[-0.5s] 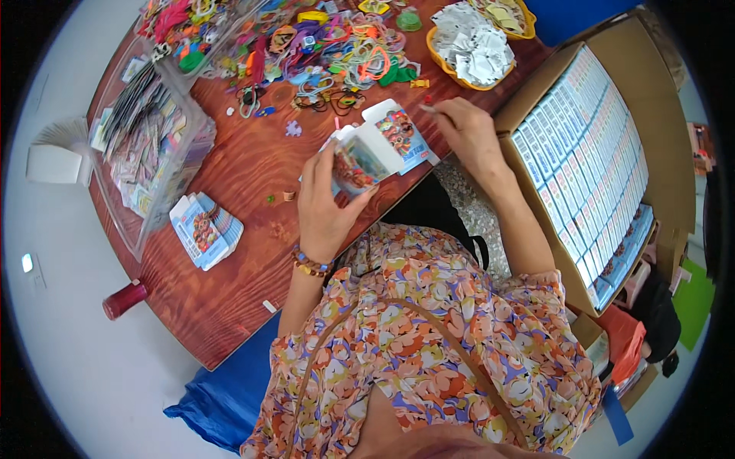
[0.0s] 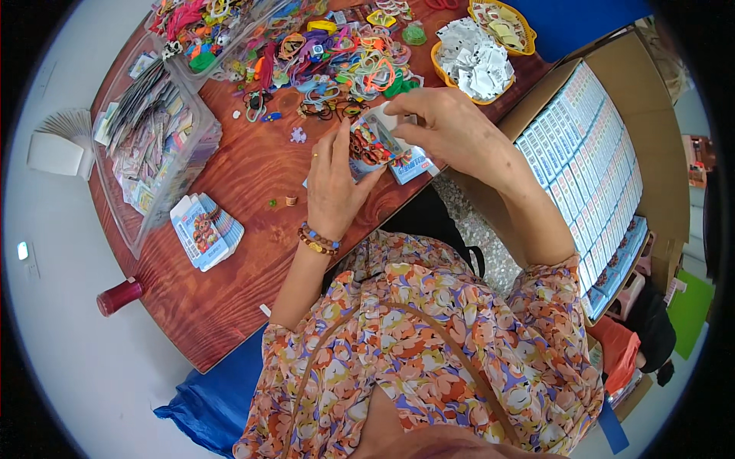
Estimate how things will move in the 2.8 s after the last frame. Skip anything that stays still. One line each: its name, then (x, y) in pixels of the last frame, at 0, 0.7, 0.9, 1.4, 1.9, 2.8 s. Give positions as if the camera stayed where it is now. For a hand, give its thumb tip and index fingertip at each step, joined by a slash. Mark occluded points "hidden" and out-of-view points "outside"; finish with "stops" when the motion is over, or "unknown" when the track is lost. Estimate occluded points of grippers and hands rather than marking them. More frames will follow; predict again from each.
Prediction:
small blue printed carton with white flap: (374, 142) (392, 120) (395, 111) (374, 129) (375, 123) (366, 154)
small pale yellow packet: hidden hidden hidden (505, 29) (378, 113) hidden
left hand: (378, 168)/(347, 119) (404, 150)/(370, 102) (406, 143)/(365, 93) (388, 157)/(349, 110) (393, 153)/(345, 106) (358, 168)/(344, 135)
right hand: (401, 130)/(393, 117) (416, 119)/(397, 103) (472, 25)/(467, 12) (508, 33)/(507, 27) (393, 117)/(389, 112) (388, 149)/(375, 134)

